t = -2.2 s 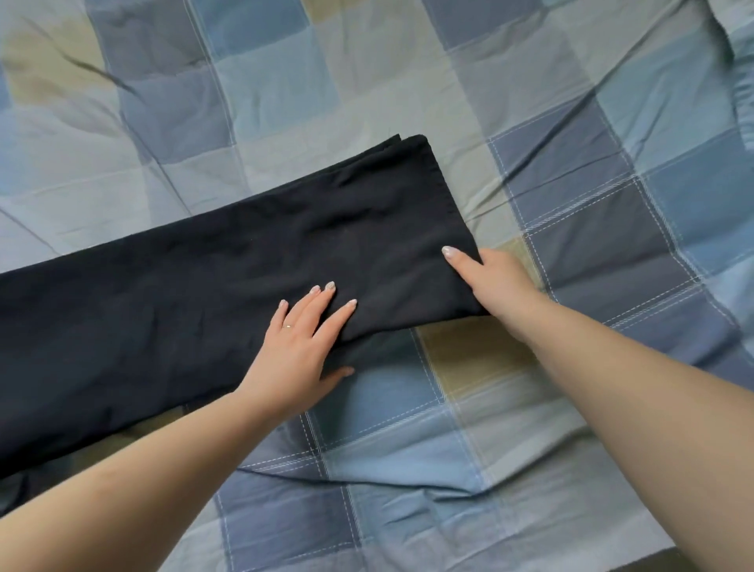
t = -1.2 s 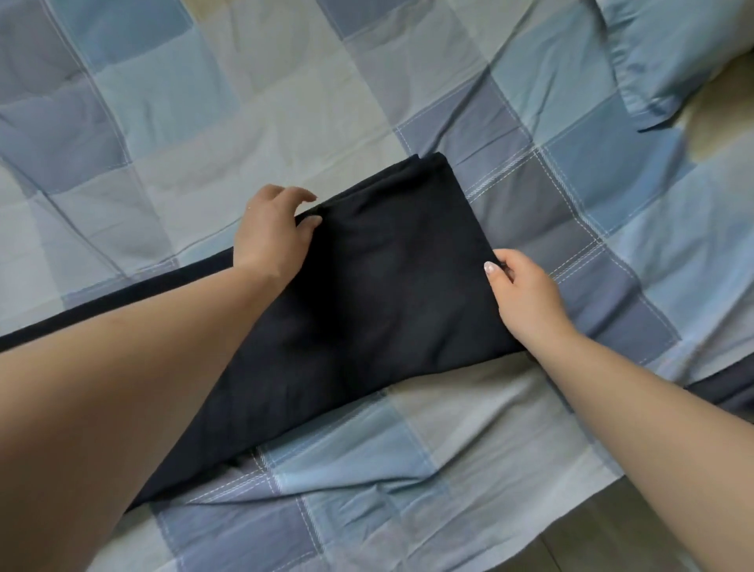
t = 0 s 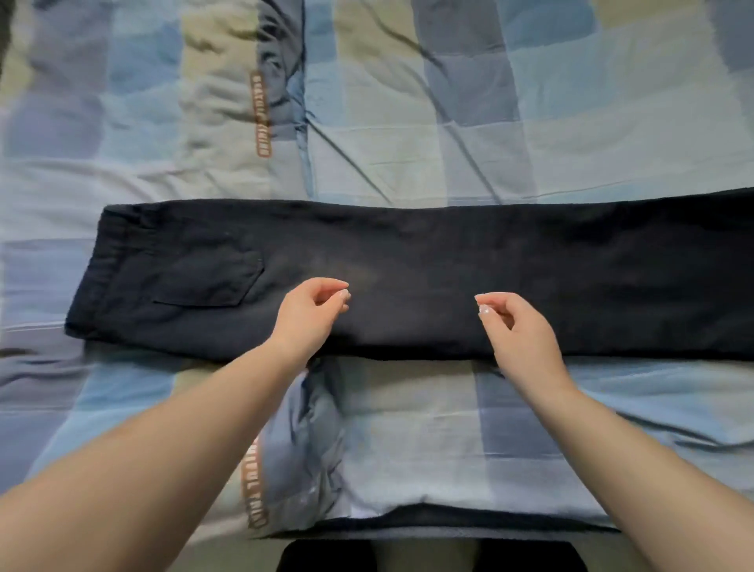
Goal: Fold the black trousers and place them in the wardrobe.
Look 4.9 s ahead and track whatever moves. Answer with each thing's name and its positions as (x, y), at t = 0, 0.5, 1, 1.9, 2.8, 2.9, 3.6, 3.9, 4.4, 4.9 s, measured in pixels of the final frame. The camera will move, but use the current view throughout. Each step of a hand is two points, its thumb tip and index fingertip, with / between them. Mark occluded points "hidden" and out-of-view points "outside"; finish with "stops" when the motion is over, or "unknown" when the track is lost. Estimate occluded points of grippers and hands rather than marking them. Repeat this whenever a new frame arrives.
black trousers: (412, 281) (412, 281) (395, 270) (377, 293) (400, 286) (410, 281) (484, 272) (490, 292) (496, 290) (484, 308)
left hand: (344, 294)/(349, 288) (95, 336)/(95, 348) (92, 329)/(97, 317) (82, 342)/(76, 342) (150, 290)/(138, 229) (221, 295)/(218, 227) (511, 342)/(481, 343) (463, 342)/(473, 338) (446, 314)/(434, 314) (414, 321)/(403, 324)
right hand: (483, 307)/(472, 299) (165, 349)/(173, 318) (146, 356)/(135, 349) (103, 248)/(114, 220) (90, 172)/(131, 214) (184, 204)/(183, 204) (744, 185)/(708, 157) outside outside outside

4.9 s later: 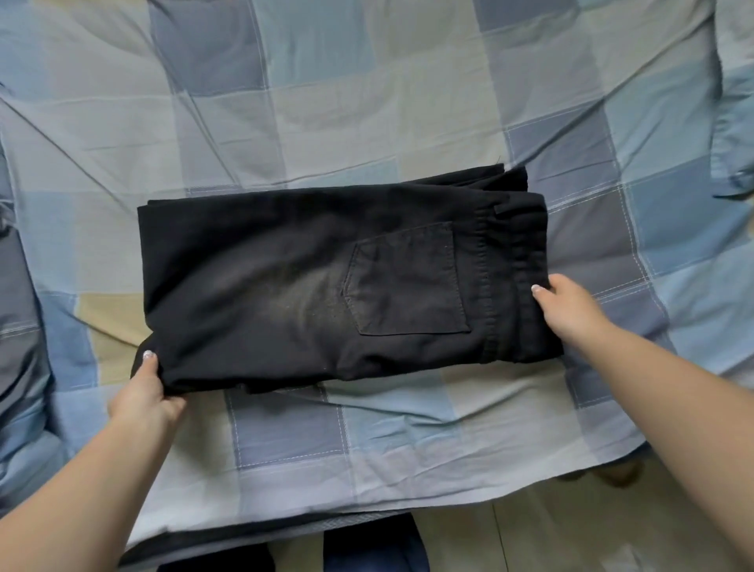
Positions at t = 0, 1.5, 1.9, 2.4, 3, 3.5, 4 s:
black trousers: (348, 283) (359, 280) (361, 276) (355, 280) (360, 294) (490, 264) (474, 273)
left hand: (155, 342)/(152, 344) (237, 274)/(195, 243) (293, 358)/(288, 323) (158, 306)/(152, 300) (274, 297)/(276, 244) (577, 254)/(578, 223) (432, 263)/(433, 226)
right hand: (535, 286)/(533, 292) (438, 246)/(468, 200) (350, 331)/(350, 287) (296, 278)/(317, 236) (341, 309)/(331, 288) (643, 311)/(564, 277) (553, 315)/(585, 278)

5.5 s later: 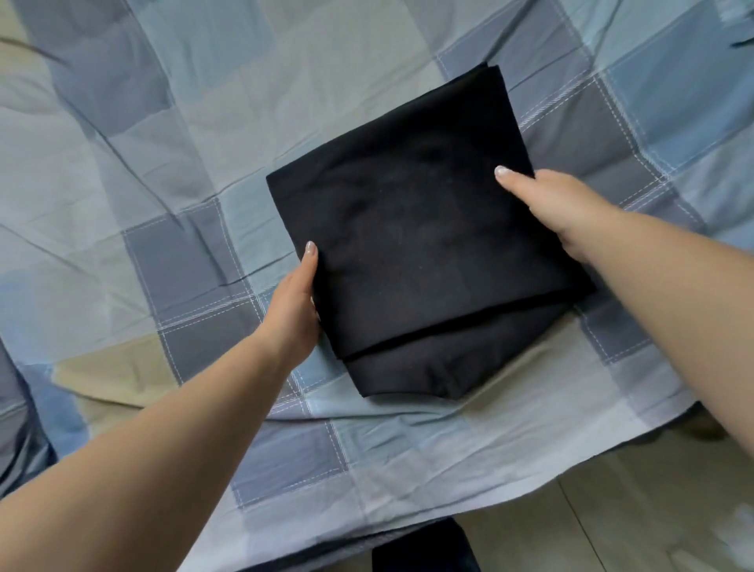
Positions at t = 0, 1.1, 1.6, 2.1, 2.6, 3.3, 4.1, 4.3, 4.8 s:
black trousers: (418, 236) outside hidden hidden hidden hidden hidden hidden hidden
left hand: (321, 241)/(346, 248) (186, 456)/(259, 404) unknown
right hand: (493, 162)/(495, 185) outside unknown

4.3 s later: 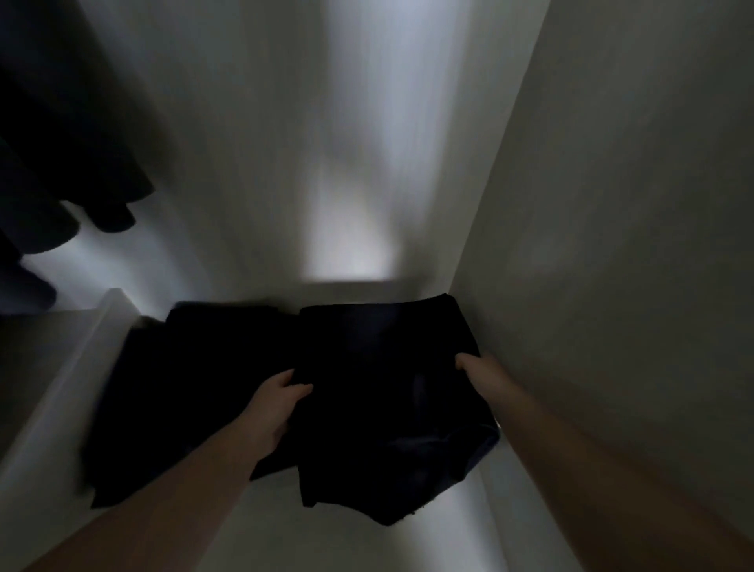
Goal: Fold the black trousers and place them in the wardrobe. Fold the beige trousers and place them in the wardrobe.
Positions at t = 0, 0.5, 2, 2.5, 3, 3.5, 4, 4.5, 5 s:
black trousers: (391, 401) (381, 372) (383, 374) (382, 374) (397, 417) (397, 417) hidden hidden hidden
left hand: (315, 387)/(327, 375) (332, 376)/(325, 354) (370, 385)/(353, 381) (365, 392)/(350, 369) (308, 353)/(316, 348) unknown
right hand: (456, 365)/(453, 371) (435, 340)/(449, 320) (423, 389)/(431, 377) (417, 382)/(425, 366) (358, 333)/(358, 328) outside unknown

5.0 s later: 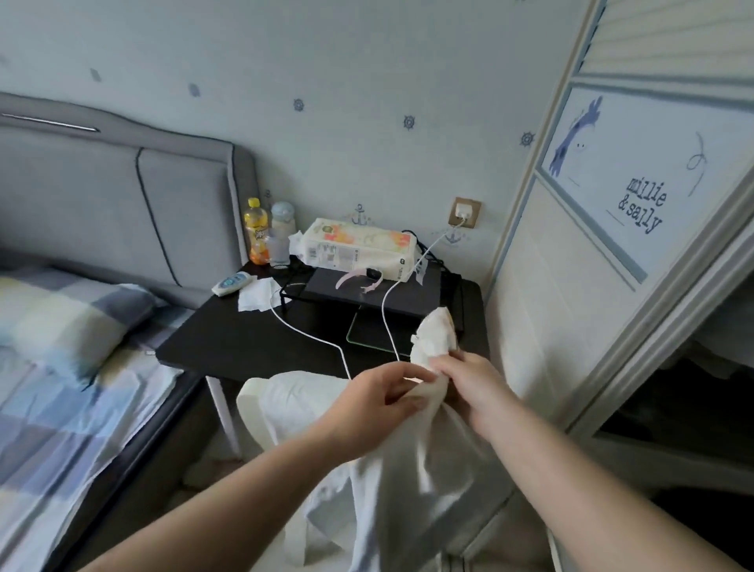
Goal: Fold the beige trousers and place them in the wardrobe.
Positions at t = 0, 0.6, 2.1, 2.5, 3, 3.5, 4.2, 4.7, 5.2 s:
beige trousers: (418, 460) (267, 434) outside outside outside outside outside outside outside
left hand: (421, 398)/(438, 380) (94, 411)/(49, 366) unknown
right hand: (427, 363)/(423, 366) (157, 350)/(108, 361) unknown

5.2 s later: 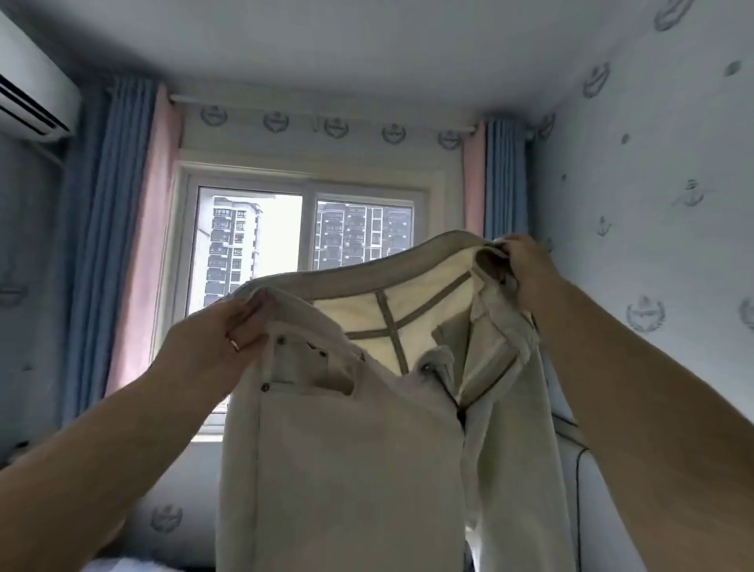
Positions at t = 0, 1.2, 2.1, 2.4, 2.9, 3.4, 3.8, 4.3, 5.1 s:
beige trousers: (389, 436) outside outside outside hidden hidden hidden outside outside
right hand: (500, 245)/(490, 244) outside outside outside outside outside outside outside outside

